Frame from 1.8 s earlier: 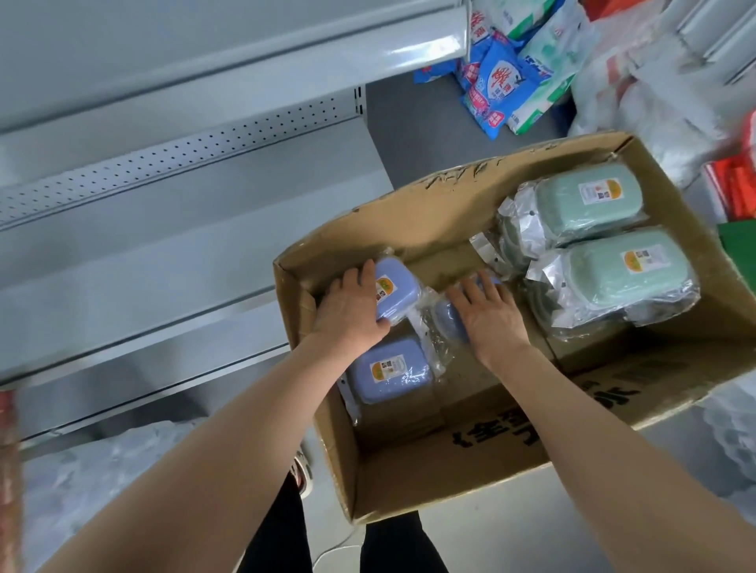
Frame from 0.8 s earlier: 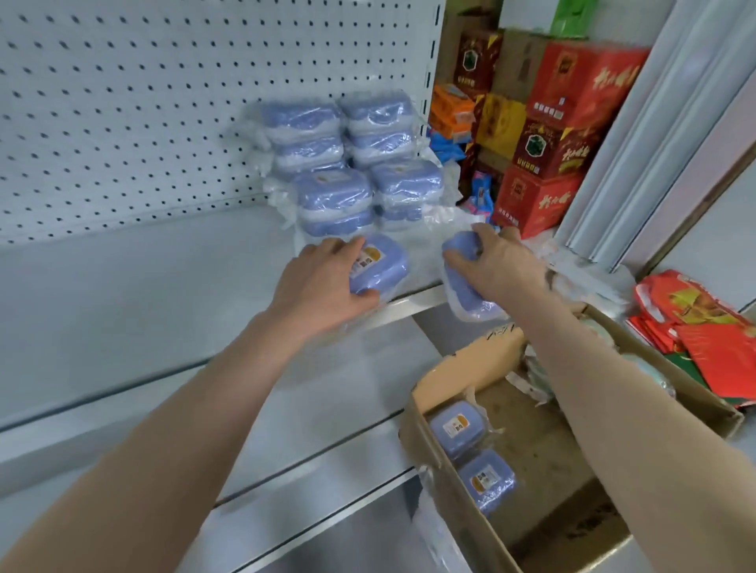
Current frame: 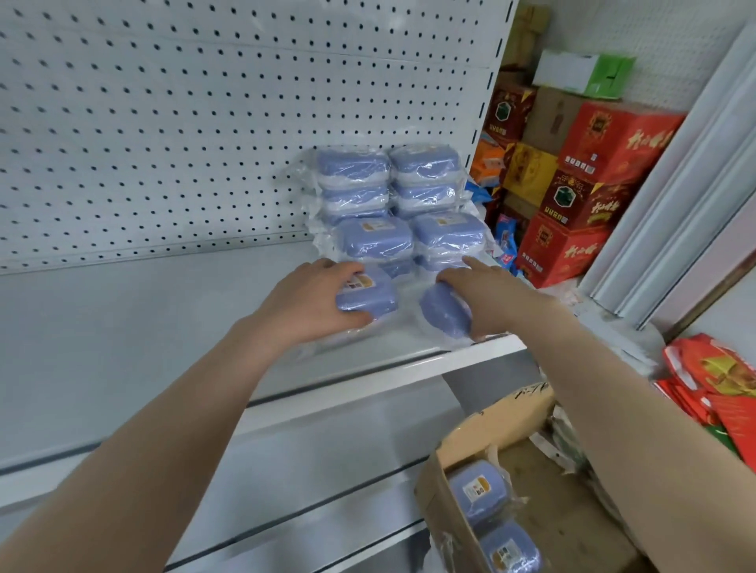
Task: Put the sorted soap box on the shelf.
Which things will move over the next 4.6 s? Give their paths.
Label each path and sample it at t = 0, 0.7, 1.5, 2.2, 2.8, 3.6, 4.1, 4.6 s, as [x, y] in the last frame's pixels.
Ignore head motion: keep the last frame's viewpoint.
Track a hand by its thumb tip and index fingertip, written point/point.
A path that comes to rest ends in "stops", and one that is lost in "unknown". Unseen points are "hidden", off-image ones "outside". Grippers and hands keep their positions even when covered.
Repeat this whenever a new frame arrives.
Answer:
blue soap box: [363, 293] [382, 208] [385, 215] stops
blue soap box: [449, 308] [439, 205] [448, 210] stops
blue soap box: [477, 489] [477, 489] [477, 489] [477, 489] [477, 489] [495, 502] [503, 519] [532, 511]
blue soap box: [510, 552] [510, 552] [510, 552] [510, 552] [506, 562] [548, 517] [559, 514] [589, 503]
left hand: [370, 317]/[365, 270] [384, 225]/[383, 200] [396, 222]/[399, 202] [476, 442]/[488, 415] [471, 480]/[473, 449] [508, 521]/[482, 463] [498, 523]/[524, 500] [550, 531]/[534, 471]
right hand: [469, 328]/[445, 285] [436, 227]/[428, 197] [457, 216]/[460, 198] [560, 479]/[559, 444] [535, 571]/[499, 521] [573, 541]/[530, 489] [562, 540]/[565, 485] [581, 512]/[609, 470]

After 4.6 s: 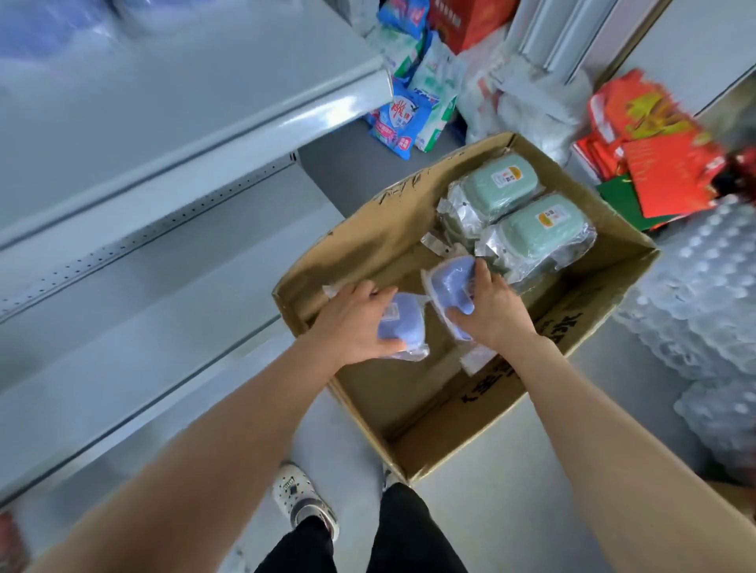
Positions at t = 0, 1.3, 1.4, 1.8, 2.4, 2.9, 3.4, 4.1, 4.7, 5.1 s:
blue soap box: [396, 321] outside outside outside outside stops
blue soap box: [458, 295] outside outside outside outside stops
green soap box: [500, 183] [500, 183] [500, 183] [500, 183] [500, 183] [500, 183] [500, 183] [510, 177] [394, 313] [383, 332]
green soap box: [542, 226] [542, 226] [542, 226] [542, 226] [542, 226] [542, 226] [542, 226] [541, 223] [460, 268] [427, 289]
left hand: [406, 338]/[395, 283] outside outside outside outside [16, 41]/outside [382, 261]/[391, 227] [504, 205]/[499, 154] [407, 339]/[368, 288] [392, 362]/[364, 314]
right hand: [447, 307]/[481, 257] outside outside outside outside [284, 46]/outside [520, 314]/[528, 278] [557, 251]/[547, 191] [471, 294]/[450, 238] [425, 292]/[427, 255]

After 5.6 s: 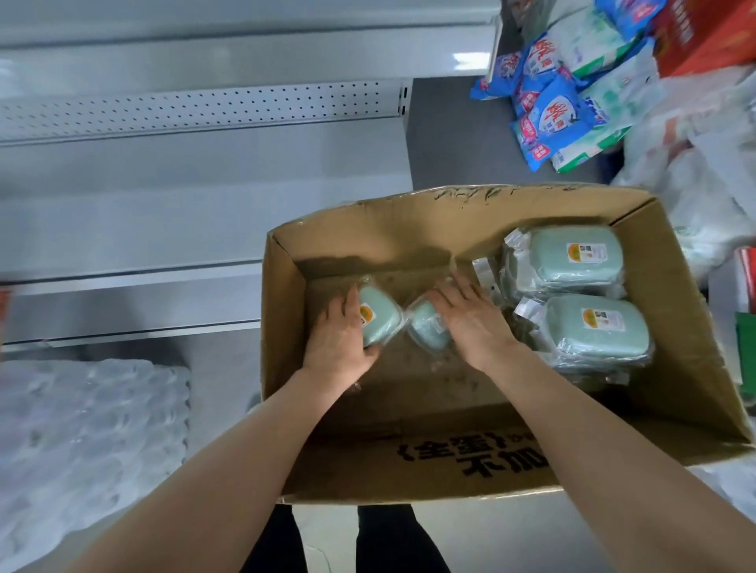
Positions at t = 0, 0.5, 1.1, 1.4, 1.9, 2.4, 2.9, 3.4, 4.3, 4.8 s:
green soap box: [372, 315] [311, 245] outside outside outside outside outside outside stops
green soap box: [433, 321] [436, 277] outside outside outside outside outside outside stops
green soap box: [575, 256] [575, 256] [575, 256] [575, 256] [575, 256] [575, 256] [575, 256] [575, 256] [575, 256] [594, 257]
left hand: [382, 341]/[351, 283] [345, 272]/[295, 185] outside outside outside outside outside outside [442, 333]/[490, 289] [574, 274]/[598, 226]
right hand: [457, 341]/[428, 287] [415, 307]/[480, 241] outside outside outside outside outside outside [540, 436]/[578, 385] [591, 369]/[624, 305]

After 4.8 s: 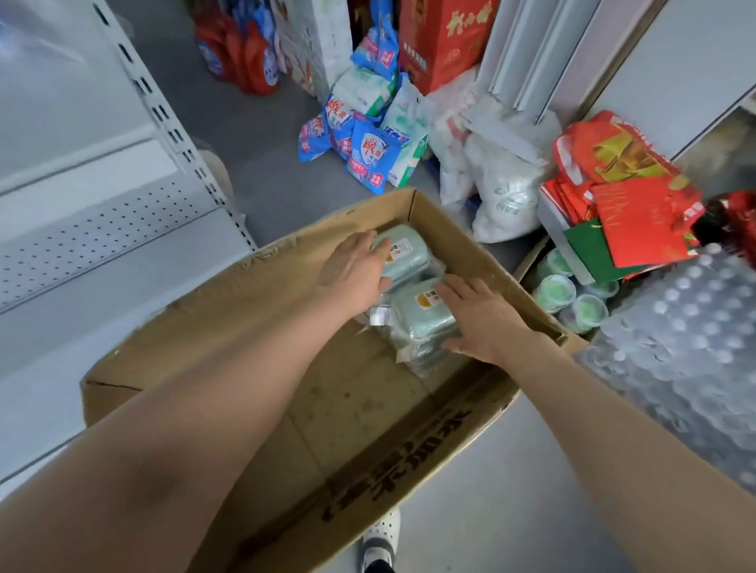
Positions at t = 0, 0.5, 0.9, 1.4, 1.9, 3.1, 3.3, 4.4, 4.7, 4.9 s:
green soap box: [396, 254] [345, 294] [271, 408] [265, 412] [238, 387] hidden hidden outside outside outside
green soap box: [428, 307] [428, 309] [330, 350] [315, 365] [318, 366] outside outside outside outside outside
left hand: [388, 274]/[386, 230] [344, 323]/[321, 267] [270, 440]/[246, 383] [274, 447]/[247, 388] [257, 405]/[201, 370] unknown
right hand: [441, 342]/[436, 279] [441, 336]/[418, 276] [333, 376]/[320, 319] [357, 358]/[289, 338] [342, 383]/[306, 333] unknown

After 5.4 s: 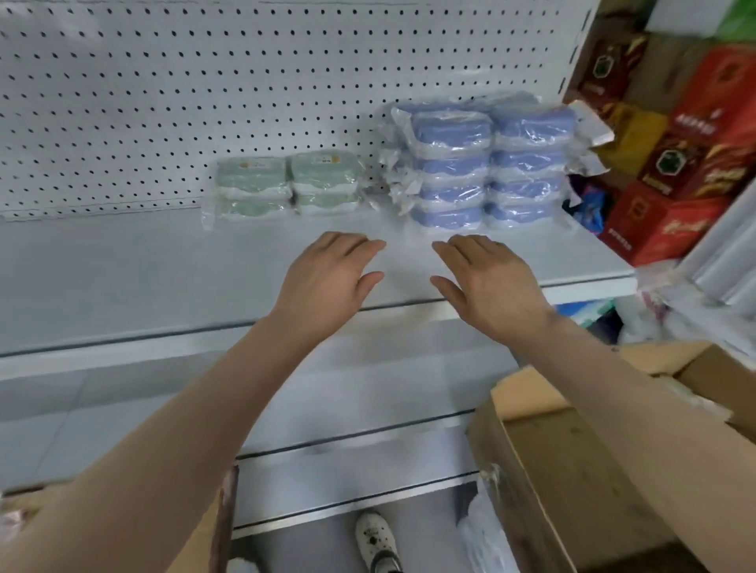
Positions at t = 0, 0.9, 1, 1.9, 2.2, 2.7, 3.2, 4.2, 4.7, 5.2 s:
green soap box: [668, 403] [668, 403] [668, 403] [611, 445] [561, 461] [581, 467] [597, 482] [410, 337] [236, 198] [251, 150]
green soap box: [729, 466] [729, 466] [729, 466] [720, 467] [650, 446] [627, 464] [652, 449] [515, 299] [354, 208] [313, 138]
left hand: [373, 273]/[374, 246] [701, 442]/[692, 406] [700, 438]/[691, 401] [609, 474]/[587, 418] [571, 495]/[533, 438] [561, 478]/[591, 452] [603, 512]/[580, 450] [421, 375]/[390, 301] [244, 232]/[214, 174] [254, 169]/[244, 131]
right hand: [440, 274]/[446, 248] outside outside [740, 491]/[699, 432] [654, 474]/[640, 419] [627, 492]/[623, 438] [647, 473]/[652, 417] [506, 326]/[533, 262] [355, 241]/[366, 184] [324, 165]/[316, 116]

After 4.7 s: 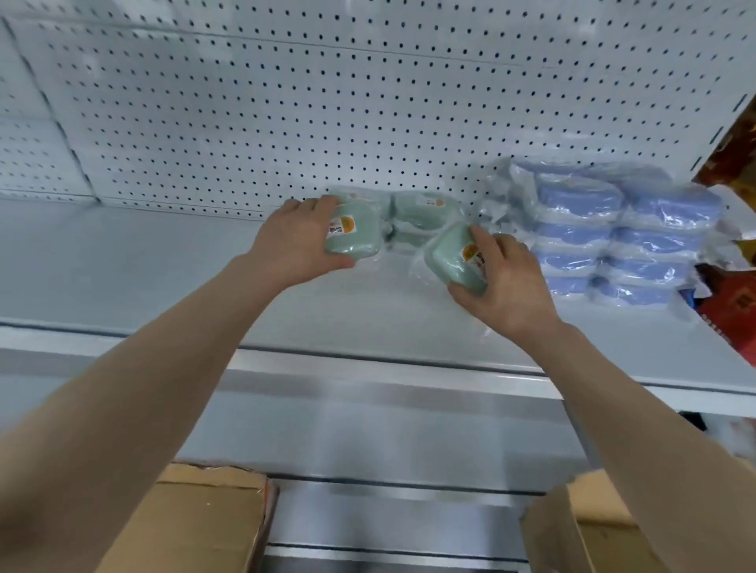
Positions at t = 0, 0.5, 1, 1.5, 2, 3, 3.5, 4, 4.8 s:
green soap box: [351, 229] [363, 181] [368, 180] [360, 176] [360, 176] hidden hidden hidden hidden
green soap box: [461, 258] [424, 180] [418, 183] [426, 183] [426, 183] hidden hidden hidden hidden
green soap box: outside outside outside outside outside outside outside outside [700, 572]
left hand: [351, 262]/[335, 203] [362, 199]/[360, 163] [359, 187]/[371, 170] [368, 203]/[373, 181] [446, 319]/[450, 298] outside outside/[755, 538] outside/[645, 556] outside/[677, 521]
right hand: [455, 290]/[476, 235] [430, 207]/[431, 159] [432, 200]/[415, 180] [430, 200]/[430, 186] [525, 347]/[527, 312] outside outside outside outside

